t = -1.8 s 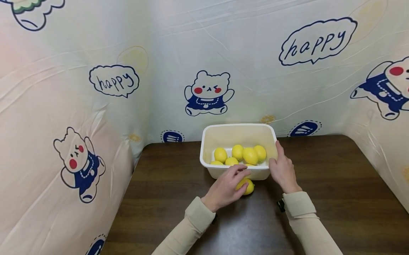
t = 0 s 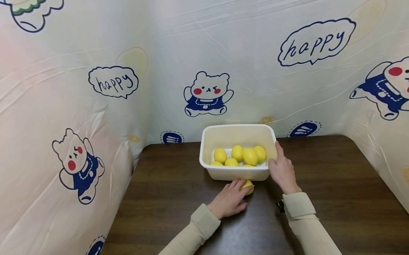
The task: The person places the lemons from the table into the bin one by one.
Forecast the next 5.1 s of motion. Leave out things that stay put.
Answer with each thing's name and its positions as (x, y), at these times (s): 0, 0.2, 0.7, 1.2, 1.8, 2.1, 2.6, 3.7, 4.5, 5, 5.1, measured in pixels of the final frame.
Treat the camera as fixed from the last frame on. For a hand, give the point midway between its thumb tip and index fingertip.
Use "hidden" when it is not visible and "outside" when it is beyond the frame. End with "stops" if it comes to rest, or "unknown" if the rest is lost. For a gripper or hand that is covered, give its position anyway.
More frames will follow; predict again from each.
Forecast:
yellow lemon: (246, 188) (246, 188) (245, 190) (244, 193) (244, 195) stops
left hand: (244, 195) (244, 195) (244, 197) (243, 199) (243, 201) stops

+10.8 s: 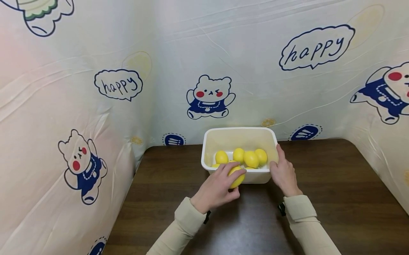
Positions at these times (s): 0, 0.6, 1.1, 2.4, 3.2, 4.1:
yellow lemon: (236, 176) (228, 166) (222, 161) (213, 154) (215, 153) (216, 160)
left hand: (235, 180) (228, 169) (221, 162) (214, 154) stops

